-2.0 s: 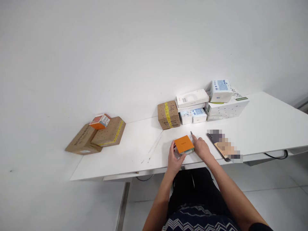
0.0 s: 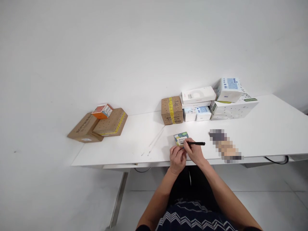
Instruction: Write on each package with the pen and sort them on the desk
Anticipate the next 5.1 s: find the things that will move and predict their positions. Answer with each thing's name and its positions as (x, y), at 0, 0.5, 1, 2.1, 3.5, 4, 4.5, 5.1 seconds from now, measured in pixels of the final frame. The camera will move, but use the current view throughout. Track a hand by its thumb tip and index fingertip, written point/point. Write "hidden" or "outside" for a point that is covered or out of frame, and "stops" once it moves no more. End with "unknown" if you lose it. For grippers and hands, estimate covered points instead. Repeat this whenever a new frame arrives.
small orange box with green floral face: (181, 140) (181, 140) (181, 140) (183, 142) hidden hidden (183, 142) (176, 128)
smartphone with illustrated case: (225, 145) (225, 145) (225, 145) (222, 142) (186, 157) (193, 154) (208, 142) (210, 147)
right hand: (185, 141)/(184, 144) (183, 141)/(182, 143) (183, 141)/(182, 144) (216, 144)/(224, 139) (190, 151)/(183, 152) (198, 147)/(187, 146) (205, 145)/(209, 138) (181, 139)/(182, 130)

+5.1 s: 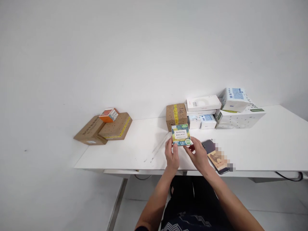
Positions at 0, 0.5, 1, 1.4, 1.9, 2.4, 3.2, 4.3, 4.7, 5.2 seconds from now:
small orange box with green floral face: (181, 135) (177, 108) stops
small orange box with green floral face: (109, 116) (109, 116) (109, 116) (120, 114) (150, 116) (175, 147) (186, 149) (189, 154) (190, 152) (187, 149)
dotted cardboard box with yellow tape: (116, 126) (116, 126) (116, 126) (127, 127) (153, 133) stops
brown cardboard box with printed text: (90, 132) (90, 132) (90, 128) (103, 126) (126, 127) stops
left hand: (174, 145)/(174, 136) (146, 118)/(145, 116) (98, 132)/(90, 131) (110, 133)/(107, 131) (153, 123)/(143, 112) (179, 155)/(172, 143) (181, 159)/(177, 150) (182, 164)/(181, 157) (180, 156)/(180, 153) (182, 160)/(179, 151)
right hand: (186, 146)/(187, 138) (184, 126)/(185, 120) (187, 148)/(187, 147) (180, 149)/(180, 147) (185, 158)/(182, 156) (199, 160)/(197, 157) (195, 157)/(192, 148) (197, 162)/(196, 157) (200, 157)/(196, 155) (194, 157)/(194, 152)

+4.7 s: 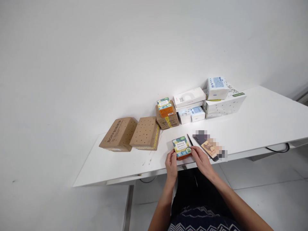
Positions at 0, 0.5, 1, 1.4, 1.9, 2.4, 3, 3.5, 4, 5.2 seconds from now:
black pen: (191, 141) (191, 141) (191, 141) (195, 142) (194, 142) (193, 140) (190, 140) (199, 139) (190, 148) (190, 148)
smartphone with illustrated case: (208, 146) (208, 146) (208, 146) (208, 146) (208, 146) (208, 146) (208, 146) (208, 146) (211, 145) (185, 158)
left hand: (174, 153)/(175, 149) (177, 156)/(173, 148) (171, 154)/(168, 148) (178, 155)/(176, 148) (187, 154)/(186, 145) stops
right hand: (192, 150)/(189, 148) (188, 151)/(187, 146) (193, 149)/(191, 144) (198, 144)/(192, 143) (191, 141)/(187, 137) (185, 136)/(184, 140) (183, 137)/(183, 142) (194, 136)/(191, 133) (198, 145)/(195, 137) (188, 150)/(178, 152)

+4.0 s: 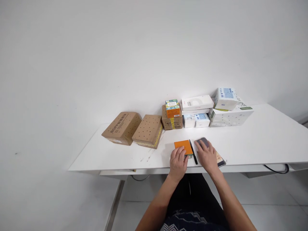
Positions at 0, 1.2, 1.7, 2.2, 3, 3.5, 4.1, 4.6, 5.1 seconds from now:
small orange box with green floral face: (183, 148) hidden hidden (182, 146) (184, 149) (194, 132) (206, 114) stops
smartphone with illustrated case: (212, 152) (186, 160) (186, 161) (201, 155) (211, 152) stops
dotted cardboard box with yellow tape: (148, 131) (148, 131) (148, 131) (148, 131) (148, 131) (148, 131) (148, 131) (146, 132) (153, 142)
right hand: (199, 150)/(196, 142) (191, 152)/(181, 152) (190, 152)/(178, 151) (207, 147)/(194, 145) (191, 158)/(190, 141) unknown

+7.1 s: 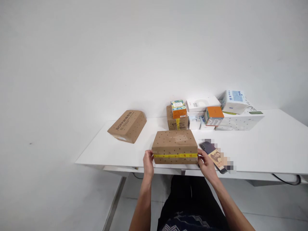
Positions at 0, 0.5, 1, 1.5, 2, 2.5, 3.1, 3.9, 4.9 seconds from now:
black pen: hidden hidden (218, 144) (197, 144) (193, 141) (193, 141) (199, 150) (201, 157) (201, 157)
smartphone with illustrated case: (216, 157) (216, 157) (216, 157) (216, 157) (216, 157) (216, 157) (216, 157) (212, 154) (190, 160)
left hand: (147, 151)/(154, 153) (153, 151)/(154, 149) (162, 154)/(162, 148) (187, 156)/(189, 150) stops
right hand: (199, 157)/(194, 151) (197, 157)/(191, 152) (213, 147)/(216, 142) (188, 141)/(188, 139) (187, 141)/(186, 142) (187, 141)/(186, 142) (204, 151)/(196, 144) (211, 155)/(215, 147) (196, 149)/(181, 156)

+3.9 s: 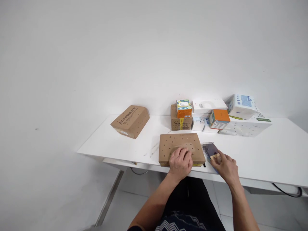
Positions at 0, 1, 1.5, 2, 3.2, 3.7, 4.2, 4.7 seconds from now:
smartphone with illustrated case: (215, 157) (196, 161) (195, 160) (198, 159) (228, 161) stops
dotted cardboard box with yellow tape: (181, 149) hidden hidden (180, 149) (181, 147) (226, 130) (229, 95) (225, 95)
right hand: (212, 158)/(217, 151) (200, 150)/(184, 155) (198, 151)/(188, 152) (202, 150)/(188, 149) (197, 160)/(197, 148) (238, 155)/(244, 141) unknown

